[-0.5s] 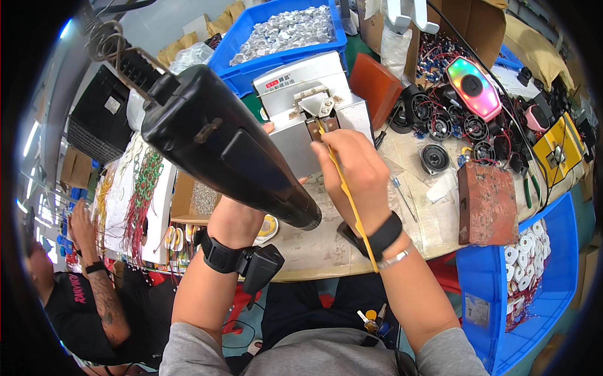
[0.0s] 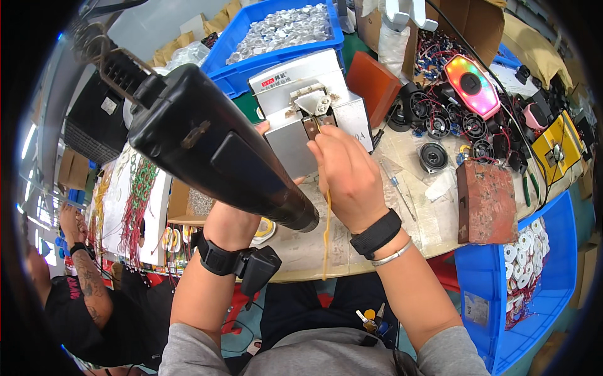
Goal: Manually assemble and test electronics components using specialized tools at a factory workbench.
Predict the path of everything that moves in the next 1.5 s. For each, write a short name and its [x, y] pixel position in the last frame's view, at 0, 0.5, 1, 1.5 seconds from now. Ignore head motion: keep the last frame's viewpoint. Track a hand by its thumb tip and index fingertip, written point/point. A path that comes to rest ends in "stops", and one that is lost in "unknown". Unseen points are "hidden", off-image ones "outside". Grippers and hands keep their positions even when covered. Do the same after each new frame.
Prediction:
long thin yellow strip tool: [329, 202] [332, 201] [321, 196] [316, 194]
left hand: [254, 133]/[273, 127] [265, 140]/[275, 128] [259, 130]/[277, 134] [256, 134]/[274, 133]
right hand: [315, 147]/[323, 141] [325, 147]/[335, 154] [324, 141]/[337, 158] [320, 140]/[333, 152]

